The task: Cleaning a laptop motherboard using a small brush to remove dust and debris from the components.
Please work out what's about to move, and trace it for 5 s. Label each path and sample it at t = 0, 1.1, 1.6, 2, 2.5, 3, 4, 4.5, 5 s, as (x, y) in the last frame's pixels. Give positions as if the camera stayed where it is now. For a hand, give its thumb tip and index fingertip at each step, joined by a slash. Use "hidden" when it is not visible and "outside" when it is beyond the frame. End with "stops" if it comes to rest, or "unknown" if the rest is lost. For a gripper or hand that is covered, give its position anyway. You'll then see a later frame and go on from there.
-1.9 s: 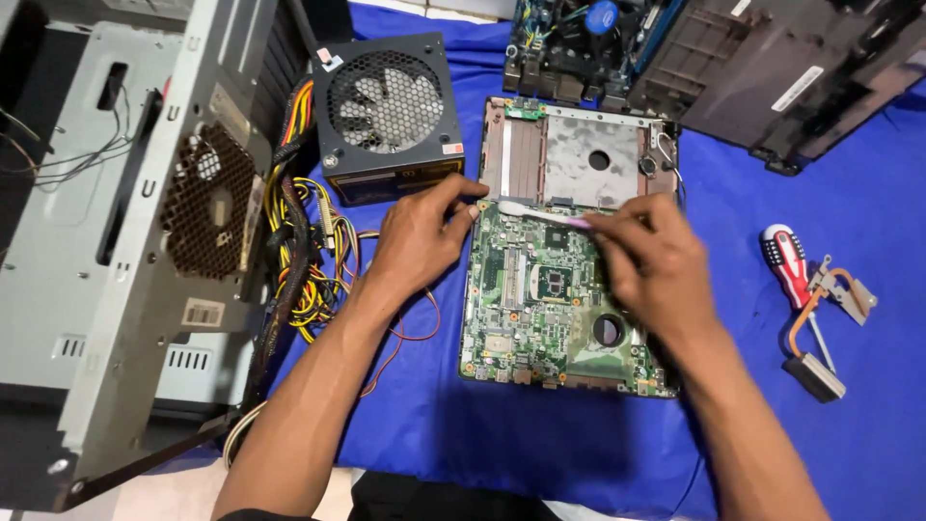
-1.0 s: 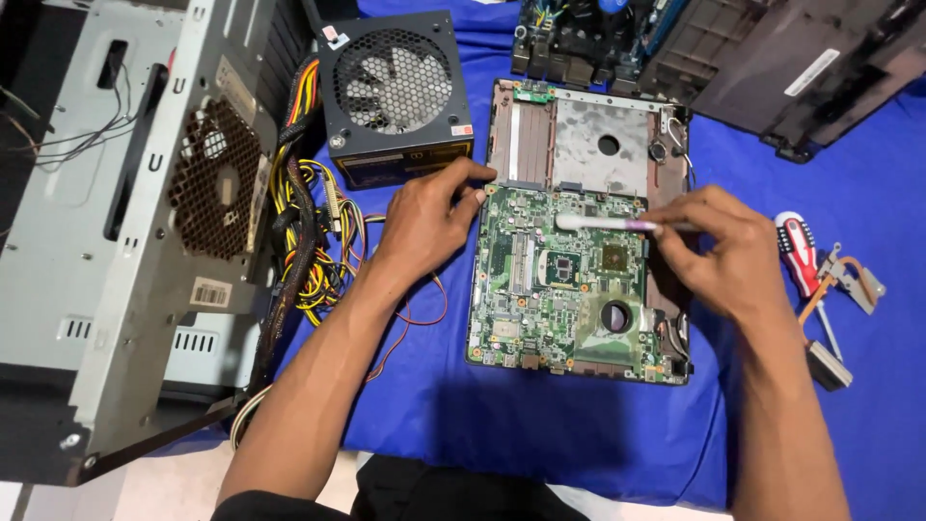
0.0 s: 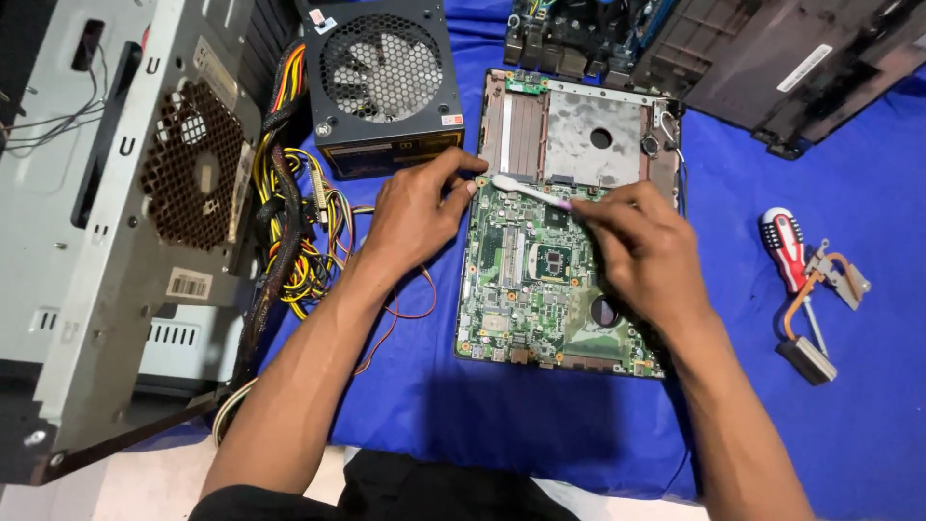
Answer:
white and purple toothbrush: (557, 201) (609, 207) (613, 231) (577, 200) (581, 213) (562, 200) (609, 202) (588, 201) (591, 214)
right hand: (593, 223)/(576, 211) (653, 228)/(630, 208) (651, 242)/(635, 232) (616, 217)/(597, 207) (620, 228)/(602, 219) (600, 227)/(581, 209) (651, 224)/(635, 201) (623, 220)/(610, 205) (635, 230)/(618, 215)

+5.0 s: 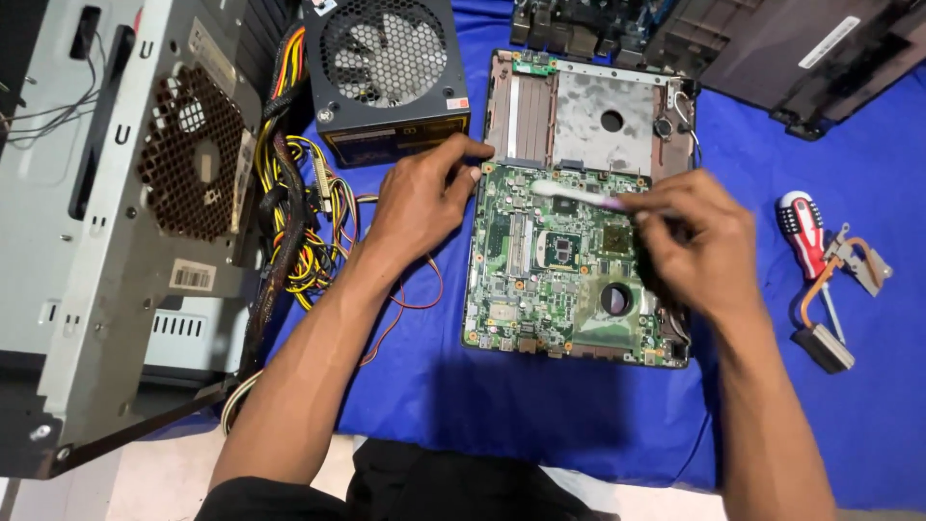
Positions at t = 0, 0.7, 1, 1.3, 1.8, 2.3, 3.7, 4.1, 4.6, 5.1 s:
white and purple toothbrush: (600, 200) (571, 285) (566, 298) (568, 307) (566, 322) (666, 390) (718, 381) (619, 361) (610, 369) (534, 362)
right hand: (646, 216)/(628, 201) (575, 337)/(577, 297) (558, 347)/(570, 307) (560, 358)/(572, 314) (569, 370)/(574, 330) (679, 456)/(687, 420) (734, 393)/(752, 388) (643, 379)/(653, 372) (636, 383)/(650, 376) (560, 376)/(563, 361)

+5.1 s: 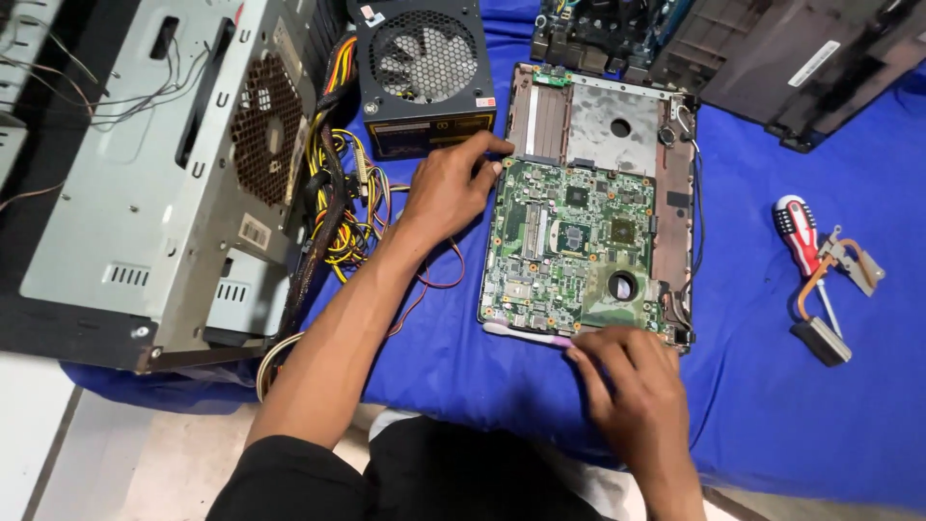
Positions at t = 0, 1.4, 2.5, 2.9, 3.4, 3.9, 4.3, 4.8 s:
white and purple toothbrush: (550, 340) (585, 251) (587, 195) (577, 182) (592, 171) (614, 181) (648, 187) (636, 208)
right hand: (574, 353)/(577, 339) (616, 246)/(613, 242) (609, 207)/(608, 197) (608, 194)/(594, 188) (627, 185)/(611, 183) (650, 199)/(631, 181) (687, 210)/(671, 186) (658, 218)/(660, 204)

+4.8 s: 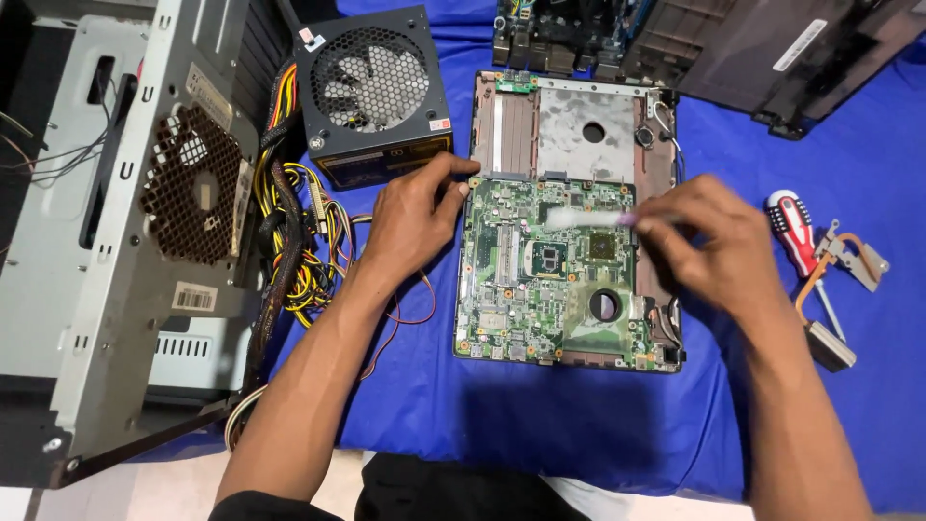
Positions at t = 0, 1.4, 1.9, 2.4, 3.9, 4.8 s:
white and purple toothbrush: (615, 219) (697, 230) (699, 238) (713, 225) (640, 212) (607, 198)
right hand: (640, 229)/(640, 213) (735, 240)/(723, 218) (734, 245)/(722, 226) (745, 232)/(739, 219) (667, 218)/(660, 206) (633, 216)/(625, 207)

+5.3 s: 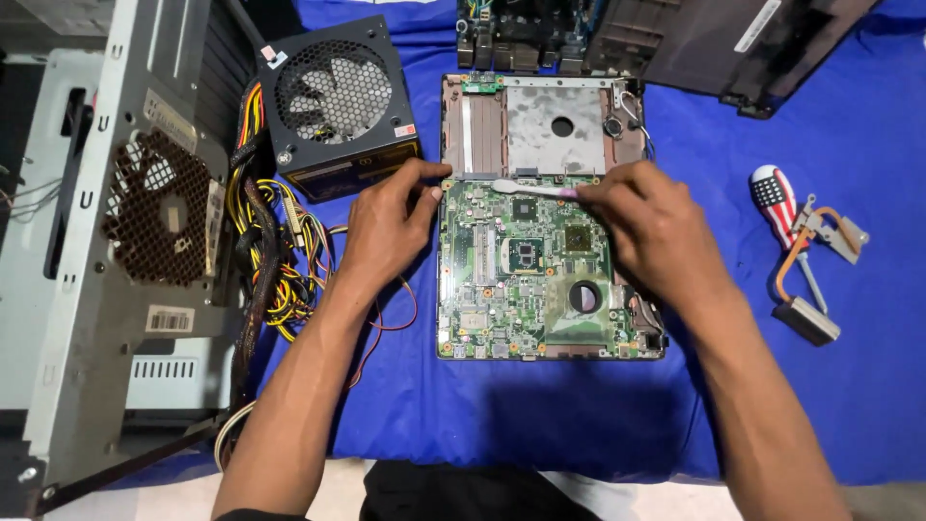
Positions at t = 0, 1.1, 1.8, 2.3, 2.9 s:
white and purple toothbrush: (561, 191) (524, 196) (534, 219) (538, 221) (568, 253)
right hand: (599, 204)/(586, 202) (569, 213)/(545, 204) (577, 230)/(556, 224) (581, 233)/(564, 225) (604, 245)/(586, 239)

